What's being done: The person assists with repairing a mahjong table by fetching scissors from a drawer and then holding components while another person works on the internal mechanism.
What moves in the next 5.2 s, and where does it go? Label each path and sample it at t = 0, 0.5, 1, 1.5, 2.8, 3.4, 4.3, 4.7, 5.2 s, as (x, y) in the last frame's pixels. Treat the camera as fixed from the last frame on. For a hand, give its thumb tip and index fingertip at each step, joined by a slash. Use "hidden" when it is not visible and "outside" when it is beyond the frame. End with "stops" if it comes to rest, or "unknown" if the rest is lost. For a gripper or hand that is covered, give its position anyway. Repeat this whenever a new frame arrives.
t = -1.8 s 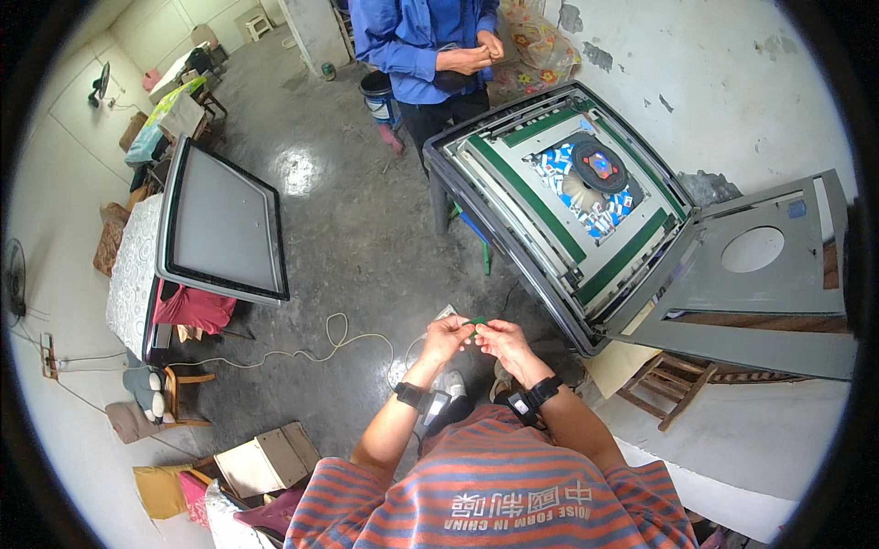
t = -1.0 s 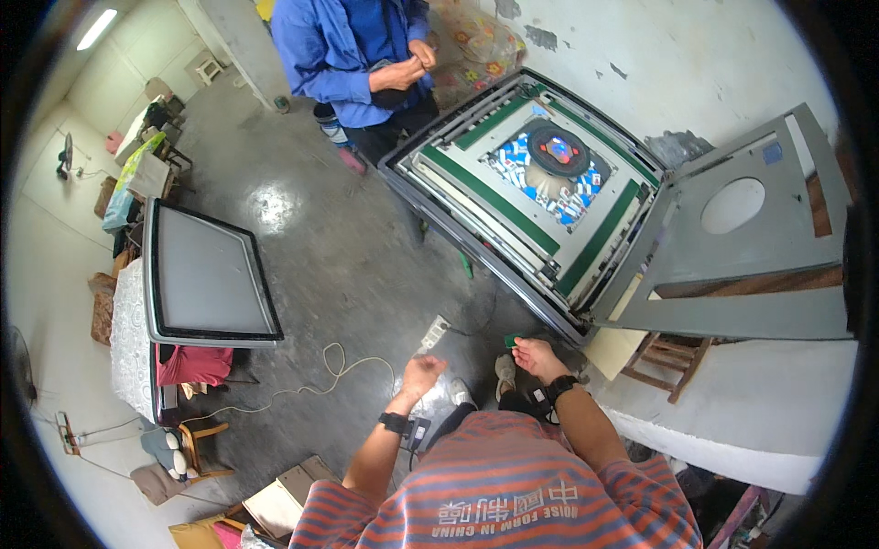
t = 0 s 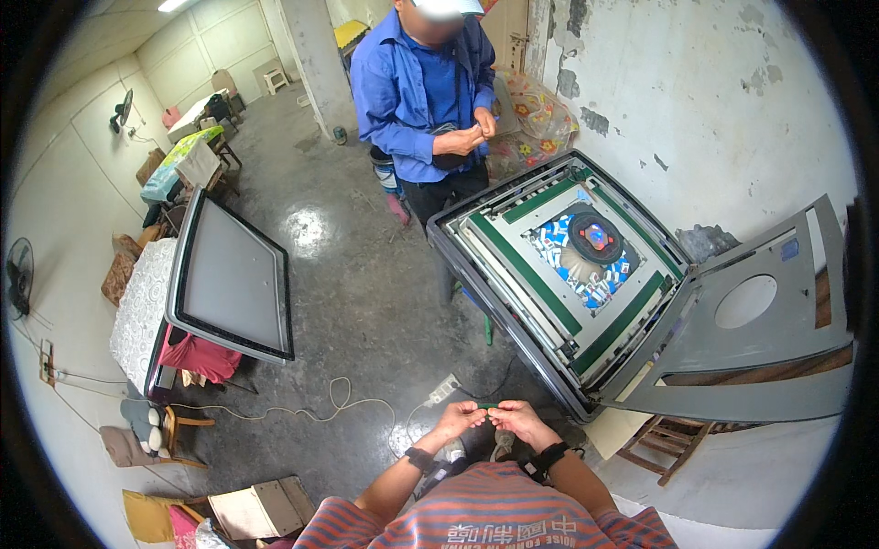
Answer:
small green felt piece: (488, 408) (484, 411) (485, 410) (489, 418) (466, 394) (536, 363) (547, 344) stops
left hand: (483, 410)/(484, 414) (485, 414)/(480, 422) (487, 414)/(487, 419) (483, 416)/(481, 422) (458, 396)/(464, 398) (234, 199)/(210, 172) (265, 152)/(231, 129) (271, 149)/(236, 126) (272, 155)/(236, 135)
right hand: (492, 410)/(491, 411) (490, 411)/(487, 412) (492, 410)/(488, 411) (491, 420)/(488, 418) (466, 390)/(465, 389) (539, 366)/(542, 367) (549, 347)/(548, 346) stops

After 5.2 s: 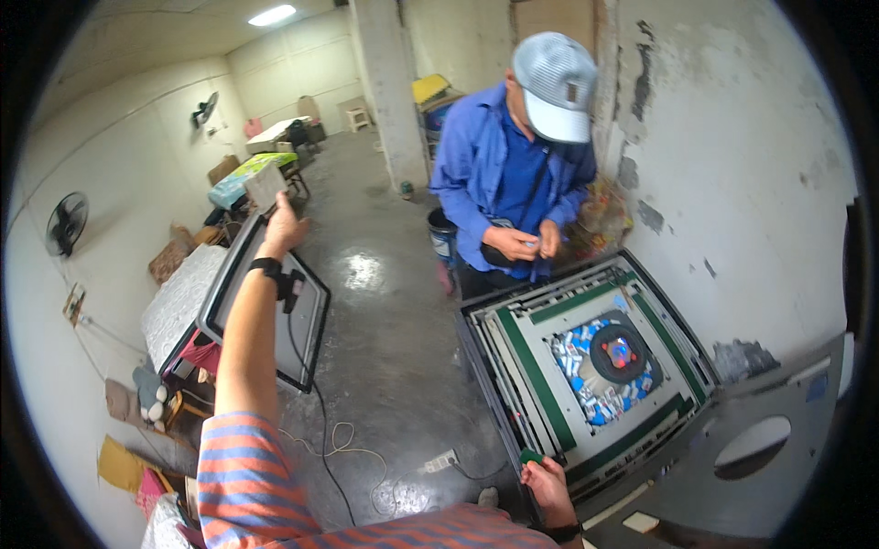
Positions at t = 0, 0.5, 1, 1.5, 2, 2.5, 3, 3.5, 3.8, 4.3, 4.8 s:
small green felt piece: (530, 458) (537, 448) (596, 425) (549, 448) (533, 432) (536, 407) (513, 414) (513, 453) (603, 478) (525, 506) (500, 504)
left hand: (308, 221)/(280, 194) (387, 286)/(382, 242) (489, 402)/(486, 364) (490, 449)/(492, 420) (451, 479)/(450, 460) (452, 477)/(449, 462) (462, 470)/(461, 455) (429, 484)/(430, 474) (415, 489)/(418, 478) (417, 507)/(420, 497) (418, 521)/(423, 510)
right hand: (531, 463)/(528, 461) (534, 454)/(536, 453) (590, 430)/(597, 436) (547, 452)/(556, 455) (535, 433)/(542, 433) (533, 411)/(539, 411) (512, 417)/(515, 420) (514, 458)/(516, 468) (597, 481)/(592, 489) (524, 508)/(523, 514) (497, 508)/(496, 514)

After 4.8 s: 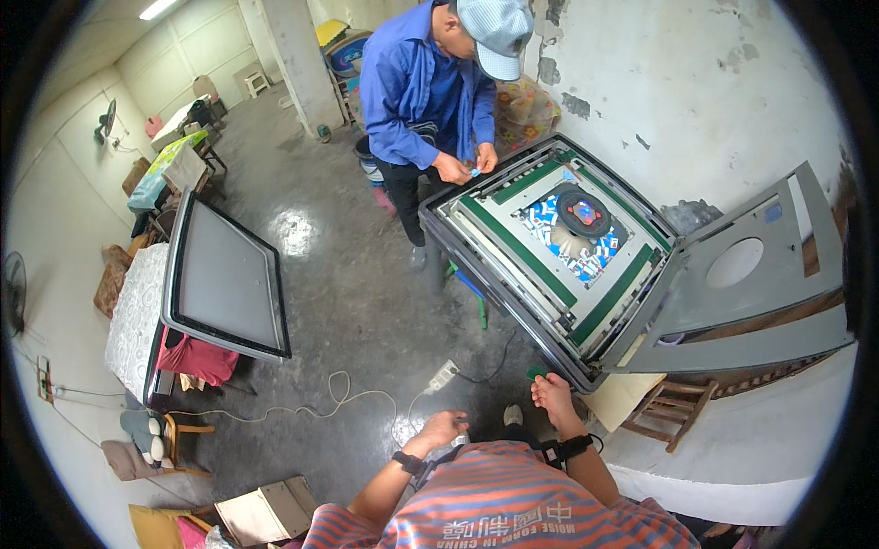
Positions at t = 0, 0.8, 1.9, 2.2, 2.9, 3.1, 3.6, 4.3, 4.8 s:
left hand: (467, 425)/(465, 413) (494, 417)/(490, 407) (497, 419)/(493, 409) stops
right hand: (538, 376)/(539, 383) (549, 364)/(551, 370) (548, 362)/(551, 366) (549, 363)/(551, 368) stops

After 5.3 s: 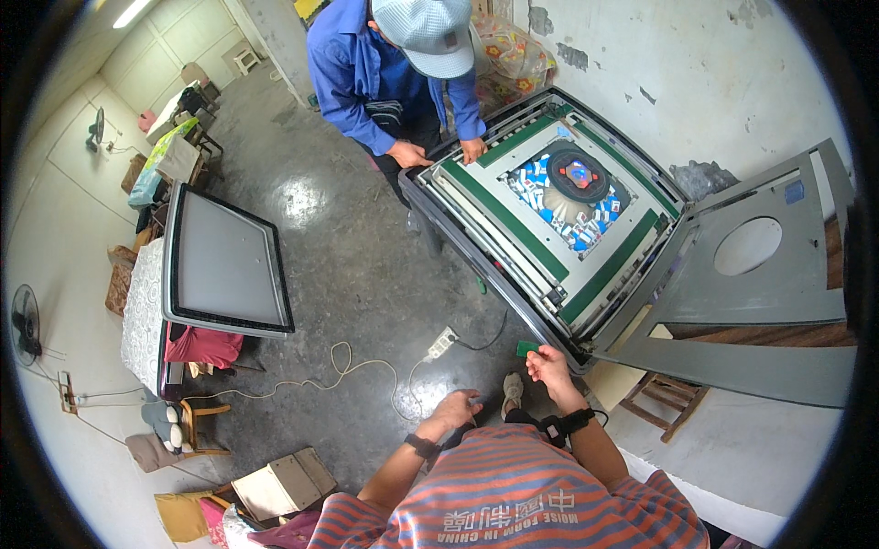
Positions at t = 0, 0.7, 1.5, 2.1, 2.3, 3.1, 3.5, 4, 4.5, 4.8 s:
small green felt piece: (527, 349) (526, 350) (522, 350) (521, 350) (520, 351) (519, 353) (503, 361) (489, 372) stops
left hand: (479, 405)/(477, 394) (480, 406)/(478, 395) (478, 406)/(477, 394) (479, 405)/(476, 394) (478, 404)/(476, 392) (481, 403)/(478, 390) (485, 385)/(483, 372) (484, 380)/(481, 378) stops
right hand: (528, 353)/(531, 357) (529, 353)/(530, 356) (525, 355)/(526, 356) (524, 357)/(524, 357) (524, 358)/(524, 357) (522, 360)/(523, 360) (508, 366)/(512, 369) (493, 379)/(500, 380) (493, 377)/(493, 373) (495, 377)/(494, 374)

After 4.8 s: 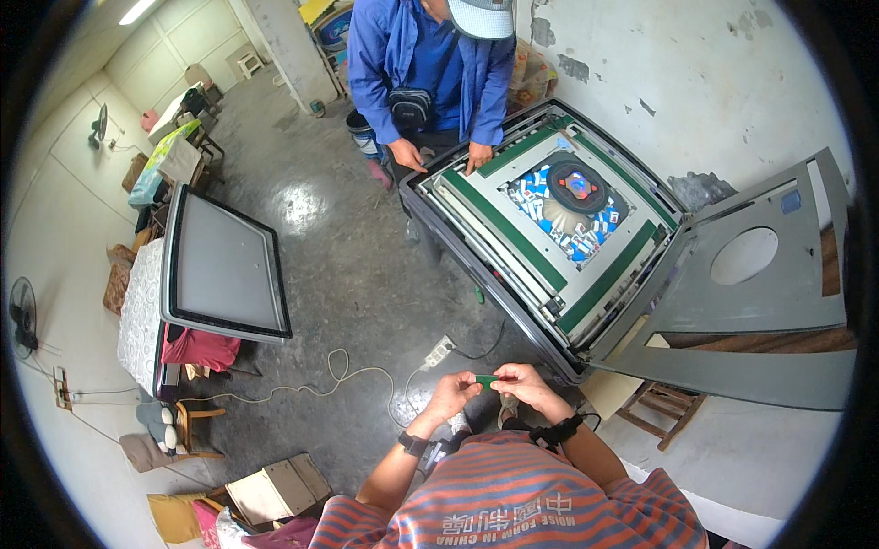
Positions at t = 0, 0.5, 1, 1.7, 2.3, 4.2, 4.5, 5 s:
small green felt piece: (486, 379) (487, 380) (483, 382) (474, 410) (504, 438) (526, 459) (527, 460) (524, 466)
left hand: (480, 385)/(477, 388) (478, 385)/(476, 386) (475, 388)/(472, 388) (465, 412)/(461, 412) (494, 439)/(491, 440) (520, 457)/(518, 454) (521, 460)/(519, 457) (518, 465)/(515, 462)
right hand: (493, 385)/(492, 382) (494, 385)/(492, 381) (492, 388)/(490, 383) (479, 417)/(478, 413) (508, 446)/(507, 441) (532, 464)/(531, 462) (532, 464)/(531, 464) (528, 469)/(527, 469)

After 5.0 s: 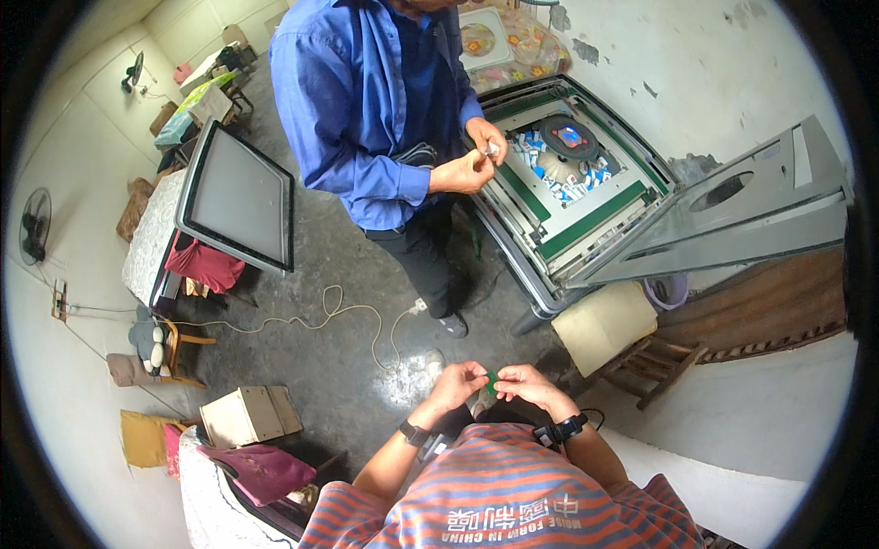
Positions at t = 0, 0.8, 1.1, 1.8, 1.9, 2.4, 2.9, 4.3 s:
small green felt piece: (492, 382) (486, 412) (499, 402) (510, 406) (510, 406) (509, 408) (512, 409) (514, 404)
left hand: (486, 379)/(484, 377) (481, 407)/(480, 406) (494, 401)/(492, 399) (505, 406)/(502, 404) (505, 406)/(502, 405) (504, 409)/(501, 407) (508, 410)/(505, 407) (511, 405)/(507, 402)
right hand: (495, 385)/(495, 387) (489, 413)/(490, 415) (500, 403)/(501, 405) (513, 404)/(509, 405) (513, 404)/(509, 405) (511, 407)/(508, 406) (514, 407)/(510, 406) (517, 402)/(513, 401)

